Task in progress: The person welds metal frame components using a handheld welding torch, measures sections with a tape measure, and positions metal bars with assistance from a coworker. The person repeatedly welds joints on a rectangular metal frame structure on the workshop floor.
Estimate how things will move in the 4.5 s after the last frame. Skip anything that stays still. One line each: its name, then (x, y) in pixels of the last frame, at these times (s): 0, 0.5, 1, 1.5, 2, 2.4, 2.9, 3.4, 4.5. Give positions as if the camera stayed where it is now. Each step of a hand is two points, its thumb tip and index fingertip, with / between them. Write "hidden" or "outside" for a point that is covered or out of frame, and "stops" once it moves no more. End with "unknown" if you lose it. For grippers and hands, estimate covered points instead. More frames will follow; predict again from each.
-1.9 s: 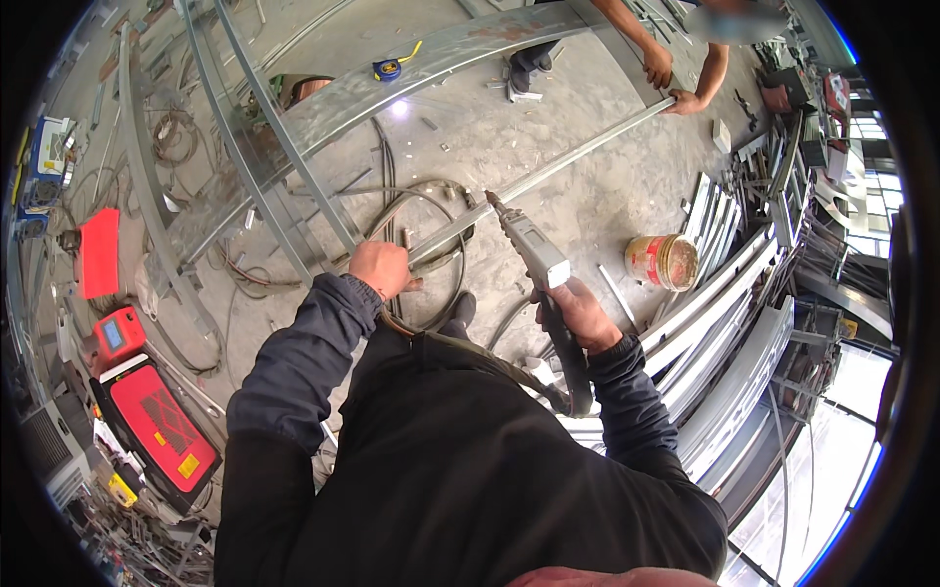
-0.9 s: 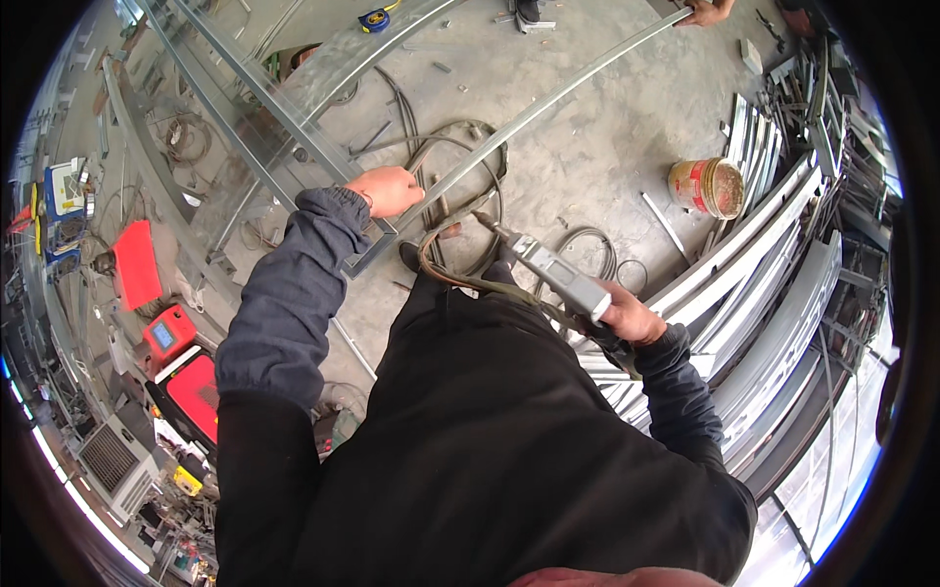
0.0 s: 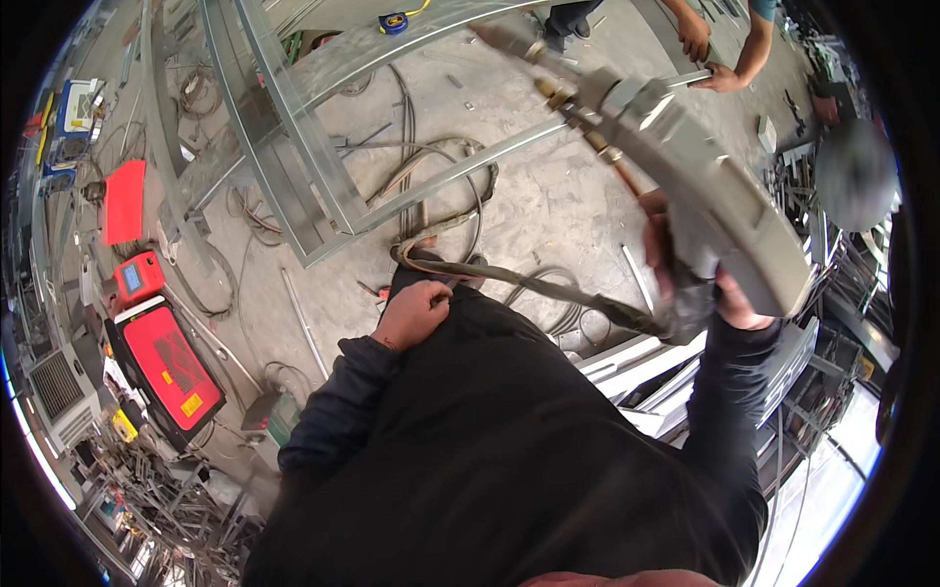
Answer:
silver handheld welding torch: (698, 183) (574, 174) (504, 112) (477, 107) (469, 112) (466, 97) (450, 139) (434, 145) (410, 158)
left hand: (445, 302)/(444, 295) (449, 209)/(447, 178) (474, 161)/(474, 164) (468, 179)/(465, 178) (471, 167)/(467, 156) (445, 190)/(432, 171) (447, 181)/(448, 180) (456, 166)/(457, 163) (454, 158)/(450, 155)
right hand: (715, 262)/(635, 201) (614, 231)/(569, 188) (549, 128)/(535, 140) (527, 118)/(508, 131) (520, 121)/(493, 132) (508, 106)/(501, 124) (493, 135)/(477, 153) (472, 140)/(465, 160) (445, 147)/(460, 161)

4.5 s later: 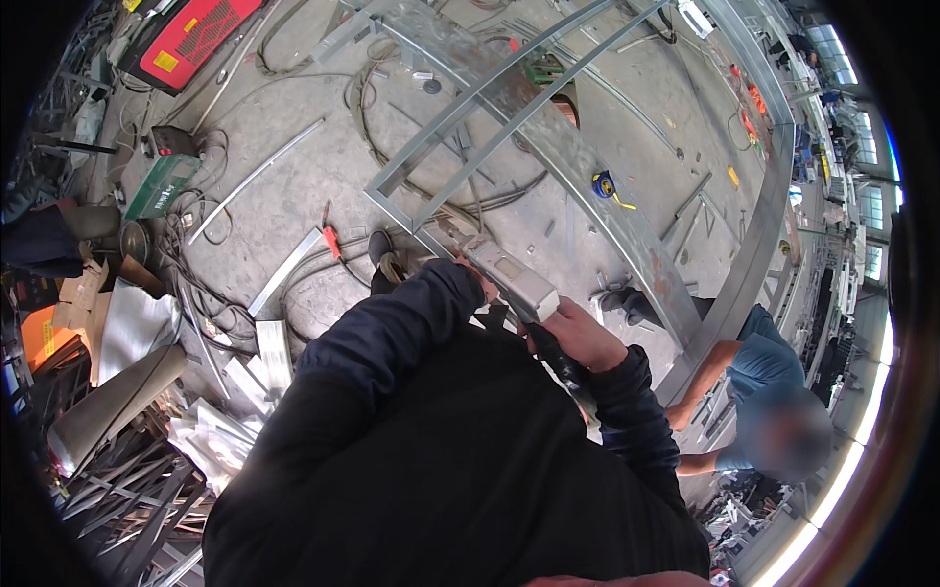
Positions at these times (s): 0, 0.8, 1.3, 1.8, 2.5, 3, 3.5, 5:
silver handheld welding torch: (513, 282) (502, 275) (498, 266) (496, 266) (497, 265) (498, 266) (498, 265) (596, 335)
left hand: (496, 277)/(496, 270) (500, 277)/(499, 272) (501, 281)/(501, 277) (493, 286)/(493, 281) (496, 285)/(496, 281) (502, 284)/(501, 280) (504, 285)/(503, 282) (468, 290)/(465, 287)
right hand: (532, 312)/(521, 323) (526, 301)/(516, 315) (522, 289)/(515, 309) (518, 288)/(511, 305) (516, 285)/(509, 303) (517, 285)/(512, 306) (517, 285)/(509, 302) (597, 362)/(577, 361)

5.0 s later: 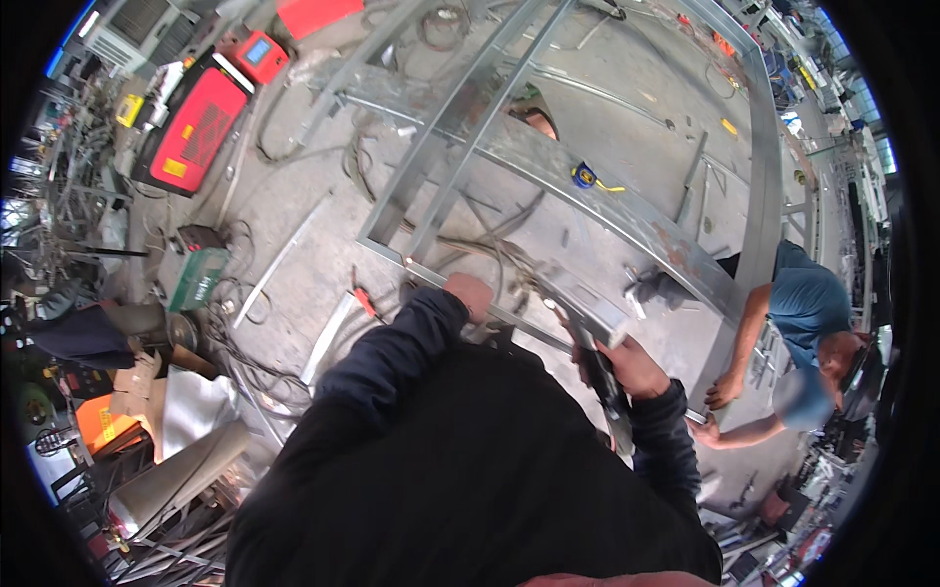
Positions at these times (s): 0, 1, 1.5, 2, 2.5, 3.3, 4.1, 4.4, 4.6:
silver handheld welding torch: (587, 313) (643, 448) (658, 482) (679, 488) (694, 478) (700, 469) stops
left hand: (477, 307)/(475, 306) (530, 334)/(527, 324) (516, 325)/(511, 307) (648, 401)/(655, 387) (677, 411)/(691, 402) (685, 415)/(707, 417) stops
right hand: (593, 337)/(577, 343) (638, 475)/(623, 462) (655, 501)/(643, 487) (673, 500)/(662, 491) (688, 491)/(679, 482) (697, 481)/(689, 469) stops

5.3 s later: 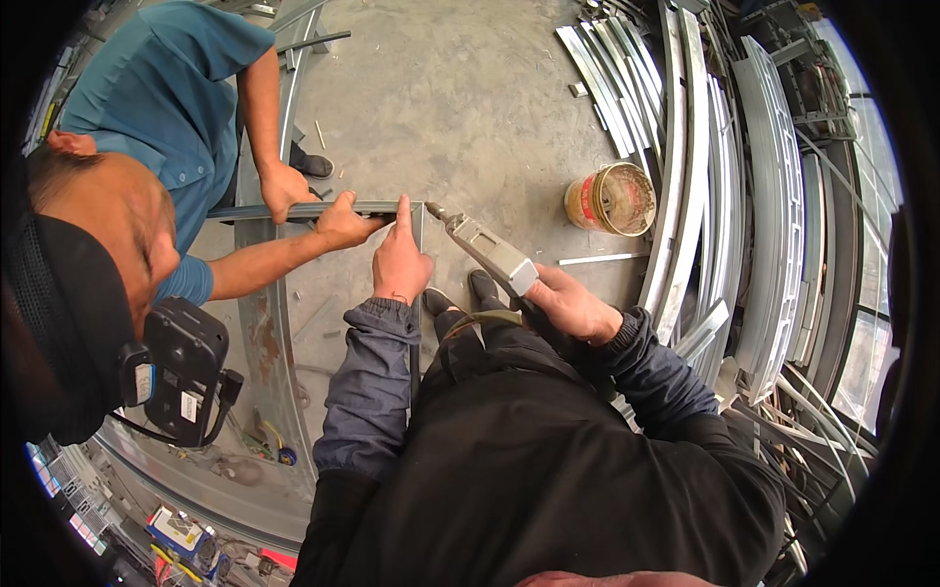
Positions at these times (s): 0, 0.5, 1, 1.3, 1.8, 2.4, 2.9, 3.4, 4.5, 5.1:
silver handheld welding torch: (496, 255) (496, 254) (495, 258) (494, 257) (496, 257) (496, 256) (524, 249) (563, 218) (511, 366) (475, 452)
left hand: (415, 256)/(398, 197) (415, 255)/(400, 197) (415, 254)/(400, 196) (414, 253)/(399, 197) (414, 254)/(400, 199) (415, 251)/(400, 195) (415, 253)/(397, 196) (423, 371)/(397, 349) (420, 435)/(406, 425) (428, 488)/(413, 490)
right hand: (521, 284)/(502, 276) (520, 285)/(500, 271) (519, 286)/(500, 278) (518, 287)/(500, 282) (519, 286)/(500, 278) (518, 285)/(500, 276) (542, 278)/(525, 269) (581, 248)/(573, 260) (540, 387)/(522, 368) (503, 462)/(484, 440)

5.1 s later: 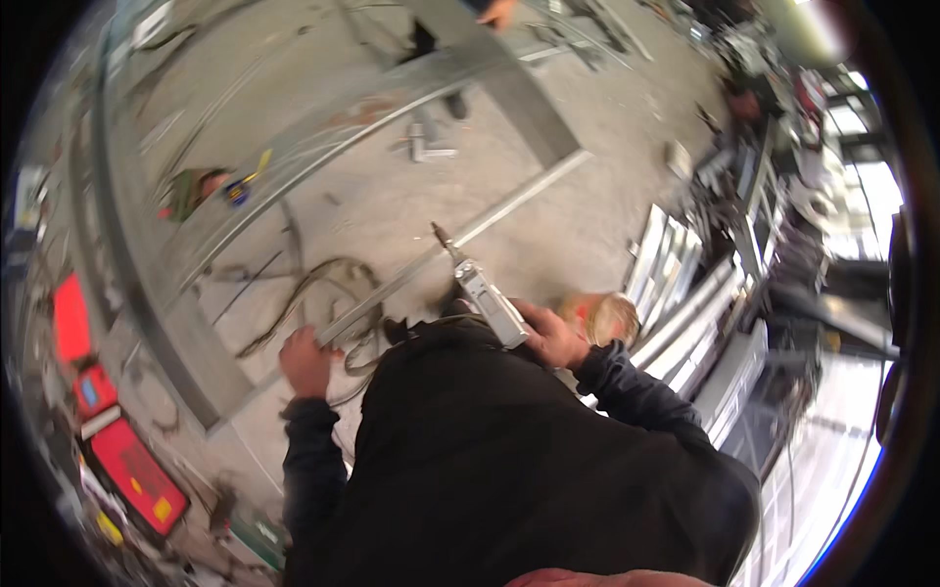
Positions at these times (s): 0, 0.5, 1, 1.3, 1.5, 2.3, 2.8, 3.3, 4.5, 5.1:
silver handheld welding torch: (491, 305) (275, 263) (126, 364) (80, 320) (100, 288) (140, 259) (137, 268) (141, 288) hidden hidden
blue and yellow tape measure: (237, 192) (237, 192) (237, 192) (237, 192) (237, 192) (246, 184) (265, 226) (299, 248) (365, 346) (313, 437)
left hand: (326, 346)/(313, 332) (439, 336)/(414, 295) (193, 501)/(149, 479) (117, 384)/(100, 372) (122, 336)/(115, 331) (147, 302)/(138, 292) (137, 299)/(130, 291) (156, 350)/(151, 331) (383, 370)/(333, 309) (318, 434)/(310, 419)
right hand: (517, 328)/(502, 306) (312, 307)/(292, 307) (317, 339)/(289, 315) (359, 310)/(350, 285) (355, 294)/(350, 274) (258, 196)/(245, 183) (273, 237)/(266, 212) (293, 239)/(287, 237) (365, 355)/(360, 337) (366, 158)/(358, 154)

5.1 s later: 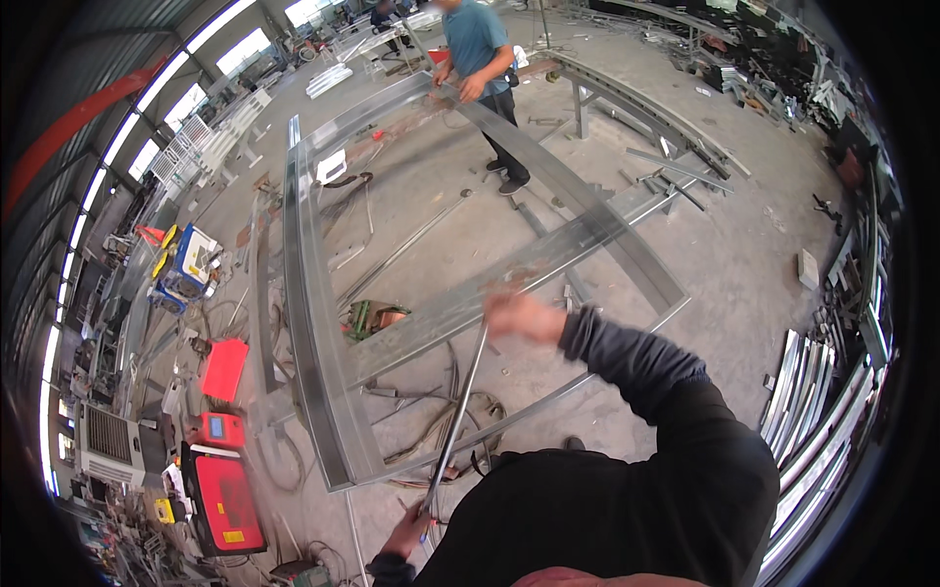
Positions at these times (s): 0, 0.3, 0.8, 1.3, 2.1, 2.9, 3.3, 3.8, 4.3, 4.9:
blue and yellow tape measure: (423, 519) (425, 497) (428, 457) (424, 398) (416, 445) (409, 404) (395, 417) (371, 463) (331, 504) (333, 502)
left hand: (428, 518)/(427, 508) (426, 564)/(431, 564) (430, 433)/(436, 448) (430, 369)/(436, 383) (410, 419)/(424, 423) (405, 380)/(417, 386) (393, 393)/(401, 399) (373, 447)/(376, 448) (338, 494)/(342, 497) (337, 494)/(341, 495)
right hand: (490, 322)/(486, 319) (550, 172)/(549, 174) (513, 371)/(510, 373) (565, 395)/(564, 389) (549, 416)/(541, 395) (548, 408)/(547, 397) (550, 407)/(548, 396) (559, 404)/(554, 393) (566, 399)/(558, 389) (566, 397)/(562, 388)

